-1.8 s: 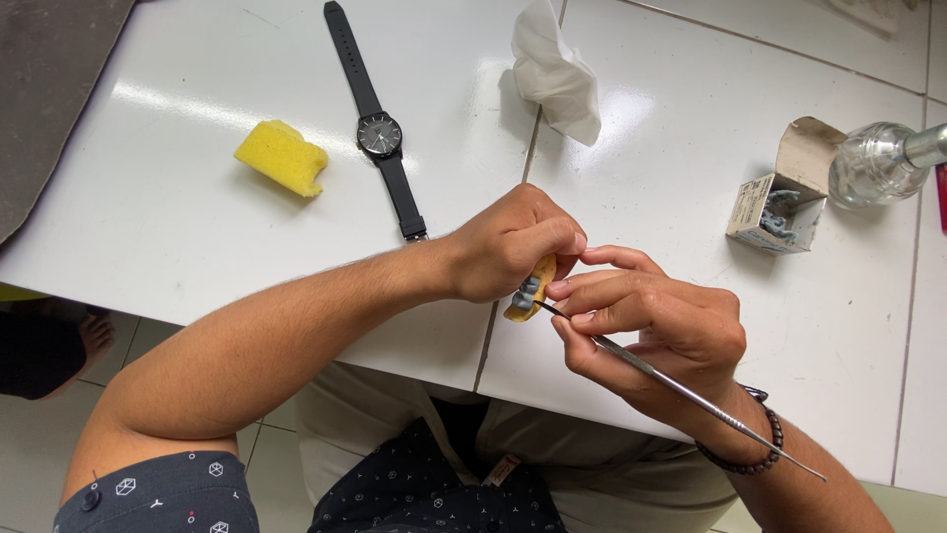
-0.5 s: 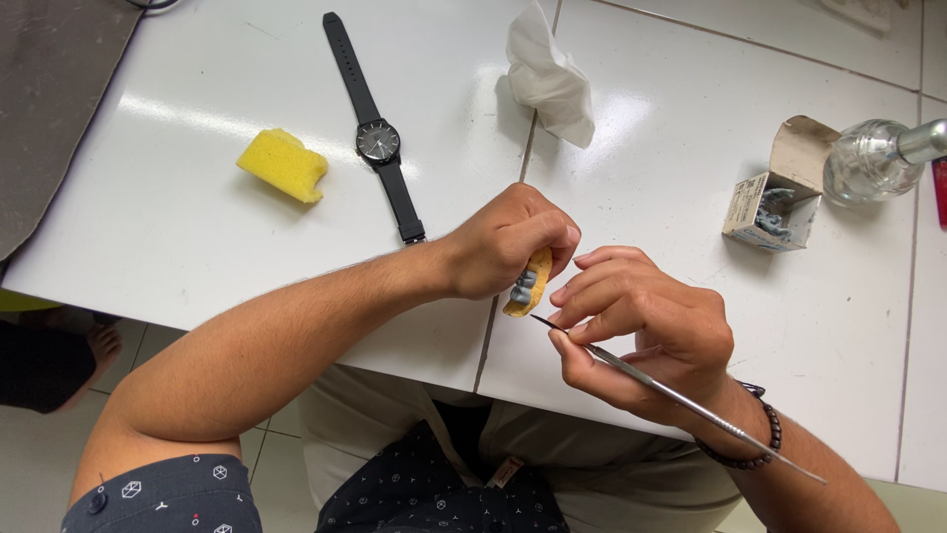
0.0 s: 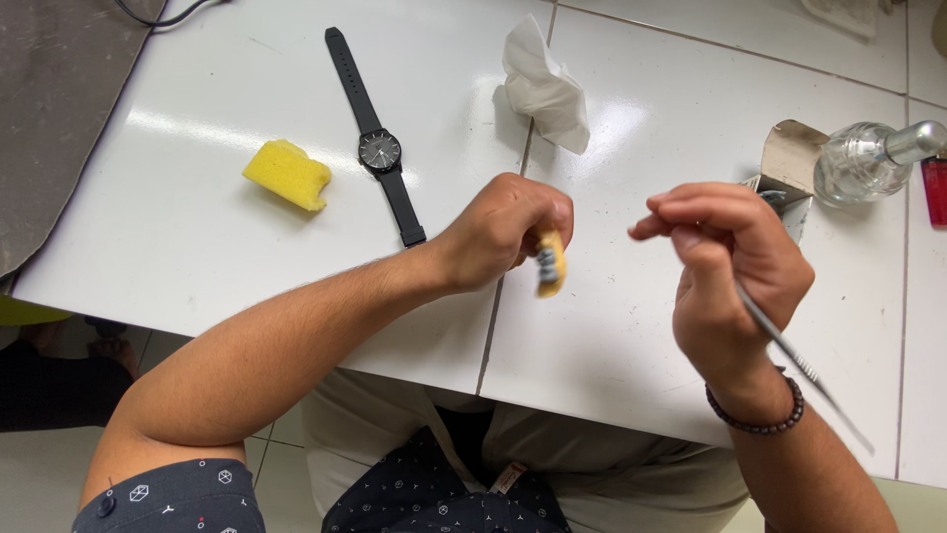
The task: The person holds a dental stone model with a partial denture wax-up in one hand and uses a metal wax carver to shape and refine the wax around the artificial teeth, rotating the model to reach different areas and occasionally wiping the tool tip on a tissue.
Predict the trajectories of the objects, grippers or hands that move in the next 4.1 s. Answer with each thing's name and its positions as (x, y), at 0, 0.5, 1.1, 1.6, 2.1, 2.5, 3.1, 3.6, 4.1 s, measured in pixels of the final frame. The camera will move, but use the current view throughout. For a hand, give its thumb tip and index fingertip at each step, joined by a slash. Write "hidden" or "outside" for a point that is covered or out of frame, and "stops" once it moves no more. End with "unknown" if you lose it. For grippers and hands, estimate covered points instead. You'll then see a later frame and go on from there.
yellow dental model with blue wax teeth: (550, 262) (559, 199) (568, 222) (565, 230) (565, 226) (552, 208) (550, 218) (553, 226) (553, 228)
metal wax carver: (769, 332) (803, 277) (692, 293) (688, 300) (673, 296) (738, 288) (738, 272) (739, 252) (735, 258)
left hand: (552, 207)/(540, 256) (556, 156)/(578, 189) (570, 193)/(597, 203) (567, 205)/(596, 217) (564, 199)/(594, 214) (585, 260)/(578, 214) (584, 248)/(566, 218) (568, 260)/(561, 227) (563, 260)/(558, 226)
right hand: (695, 224)/(673, 221) (778, 194)/(684, 179) (595, 233)/(608, 198) (590, 244)/(606, 212) (580, 253)/(600, 214) (639, 218)/(648, 207) (615, 243)/(624, 234) (609, 243)/(614, 232) (601, 240)/(622, 250)

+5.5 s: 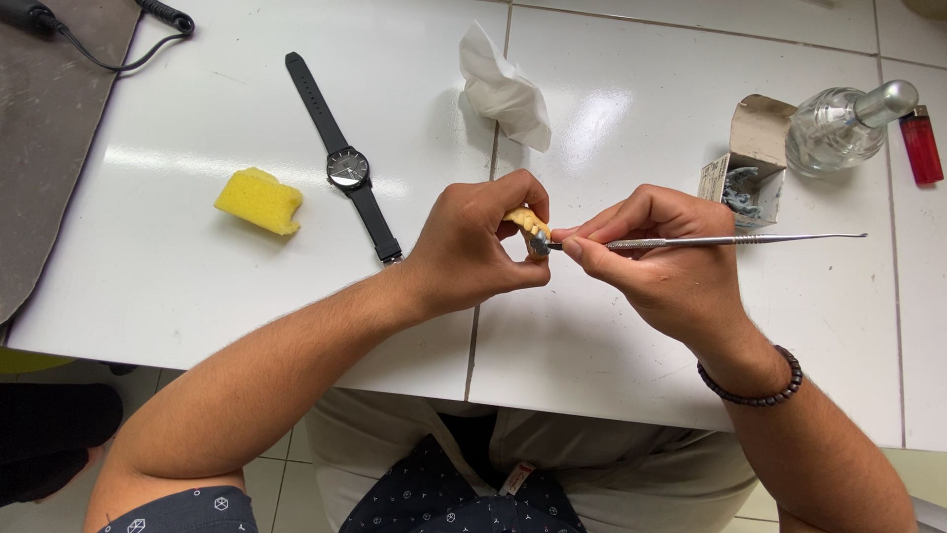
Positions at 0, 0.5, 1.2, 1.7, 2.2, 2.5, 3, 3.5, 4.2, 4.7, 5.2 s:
yellow dental model with blue wax teeth: (530, 228) (531, 229) (532, 230) (529, 229) (530, 230) (530, 227) (520, 211) (524, 215) (532, 229) stops
metal wax carver: (706, 241) (709, 238) (712, 239) (705, 242) (708, 243) (712, 240) (782, 180) (716, 199) (704, 222) stops
right hand: (573, 239)/(595, 244) (575, 235)/(597, 241) (574, 236)/(598, 242) (573, 242)/(595, 248) (572, 238)/(596, 247) (577, 239)/(599, 246) (695, 163)/(645, 160) (618, 202)/(612, 196) (600, 230)/(604, 223) (582, 235)/(604, 240) (574, 236)/(600, 243)

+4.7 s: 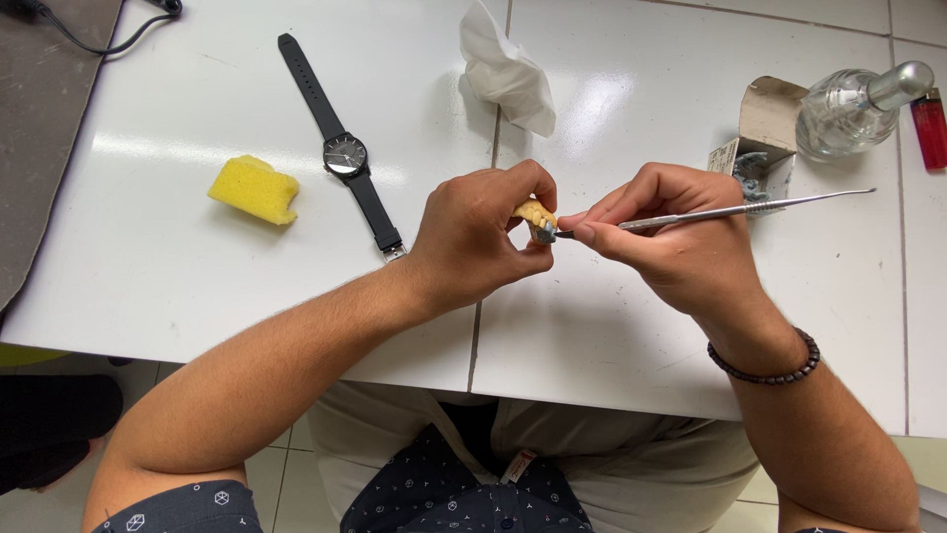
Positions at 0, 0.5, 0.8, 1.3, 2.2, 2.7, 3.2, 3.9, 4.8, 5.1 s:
yellow dental model with blue wax teeth: (537, 219) (535, 221) (535, 221) (533, 221) (532, 220) (520, 193) (525, 197) (535, 222) (531, 215) (519, 192)
metal wax carver: (713, 213) (710, 214) (707, 215) (708, 218) (706, 220) (812, 159) (768, 172) (717, 216) (736, 211) (785, 167)
left hand: (544, 238)/(540, 210) (542, 240)/(538, 212) (540, 240)/(535, 213) (539, 241)/(536, 212) (541, 241)/(538, 211) (552, 226)/(530, 187) (558, 226)/(538, 188) (548, 235)/(543, 210) (554, 239)/(541, 208) (558, 225)/(533, 184)
right hand: (586, 224)/(609, 229) (578, 224)/(604, 232) (579, 226)/(603, 232) (579, 227)/(603, 233) (580, 234)/(600, 237) (722, 139)/(662, 124) (675, 138)/(655, 164) (589, 219)/(617, 229) (611, 210)/(632, 218) (684, 150)/(639, 134)

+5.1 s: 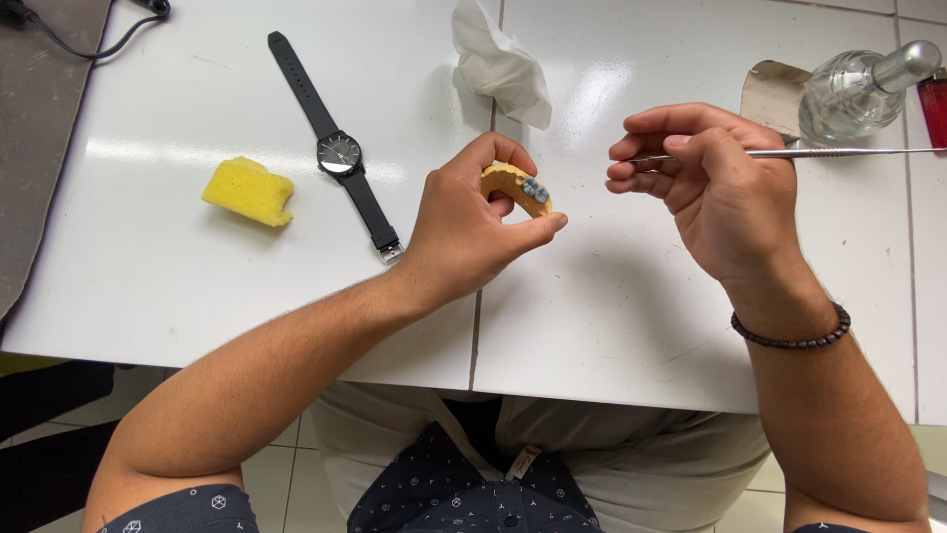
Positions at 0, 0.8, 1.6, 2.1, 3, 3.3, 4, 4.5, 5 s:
yellow dental model with blue wax teeth: (516, 187) (525, 191) (528, 224) (531, 231) (533, 234) (531, 234) (531, 231) (525, 202) (537, 219)
metal wax carver: (787, 154) (787, 171) (742, 201) (737, 234) (730, 233) (727, 234) (728, 235) (802, 165) (757, 247)
left hand: (557, 219)/(530, 178) (574, 212)/(547, 173) (567, 241)/(541, 214) (557, 250)/(542, 218) (556, 253)/(544, 219) (554, 252)/(541, 218) (556, 247)/(542, 220) (578, 237)/(540, 196) (587, 252)/(552, 210)
right hand: (684, 139)/(637, 124) (776, 102)/(666, 176) (609, 220)/(606, 204) (588, 234)/(614, 248) (585, 236)/(609, 250) (583, 241)/(602, 250) (584, 243)/(604, 252) (725, 150)/(658, 149) (700, 216)/(623, 204)

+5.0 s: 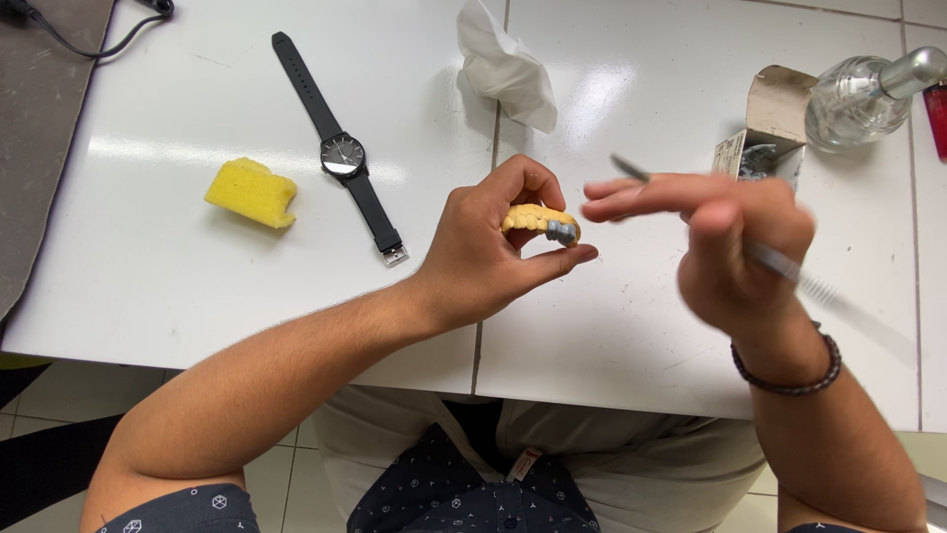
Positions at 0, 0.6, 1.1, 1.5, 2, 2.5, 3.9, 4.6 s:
yellow dental model with blue wax teeth: (540, 222) (532, 207) (533, 222) (539, 231) (539, 233) (544, 247) (544, 230) (546, 259)
metal wax carver: (764, 255) (742, 283) (736, 228) (736, 202) (721, 198) (728, 207) (792, 167) (772, 296)
left hand: (591, 256)/(556, 214) (586, 243)/(548, 198) (581, 255)/(548, 219) (571, 264)/(547, 226) (563, 270)/(539, 222) (568, 284)/(556, 231) (593, 268)/(555, 222) (572, 271)/(556, 231)
right hand: (707, 223)/(628, 208) (702, 238)/(622, 202) (618, 225)/(606, 201) (617, 217)/(616, 207) (602, 217)/(612, 218) (606, 235)/(631, 240) (689, 162)/(649, 149) (599, 269)/(594, 230)

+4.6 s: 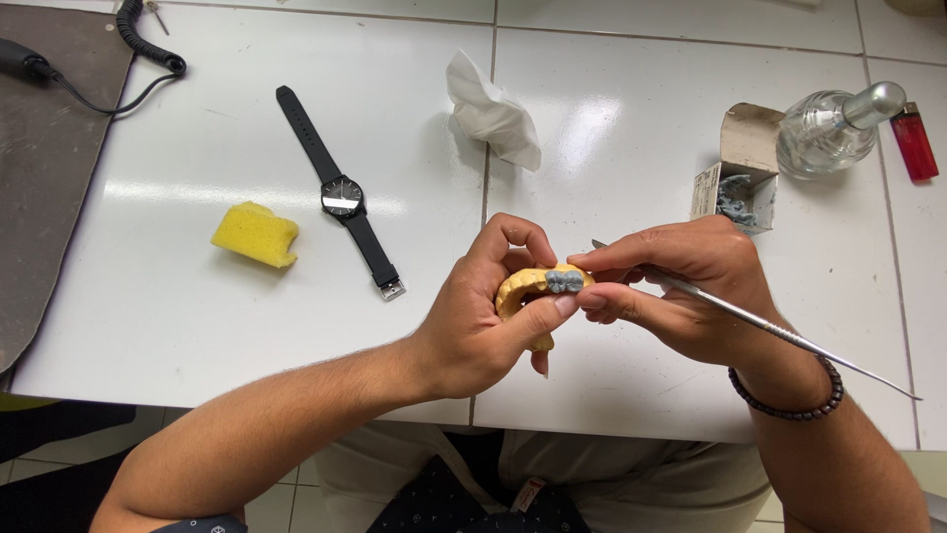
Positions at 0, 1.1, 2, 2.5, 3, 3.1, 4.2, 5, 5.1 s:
yellow dental model with blue wax teeth: (539, 289) (537, 299) (535, 282) (538, 287) (544, 264) (547, 255) (570, 262) (536, 278) (536, 274)
metal wax carver: (756, 320) (775, 322) (777, 276) (782, 293) (720, 283) (737, 263) (775, 266) stops
left hand: (563, 300)/(547, 262) (563, 331)/(536, 276) (580, 316)/(532, 267) (584, 317)/(543, 267) (563, 305)/(572, 212) (557, 295)/(561, 203) (585, 311)/(578, 207) (576, 302)/(566, 265) (575, 298)/(563, 257)
right hand: (590, 297)/(583, 259) (619, 295)/(633, 288) (743, 211)/(655, 250) (793, 238)/(658, 267) (625, 243)/(628, 216) (636, 239)/(635, 207) (653, 222)/(665, 206) (649, 220)/(664, 209) (644, 222)/(661, 211)

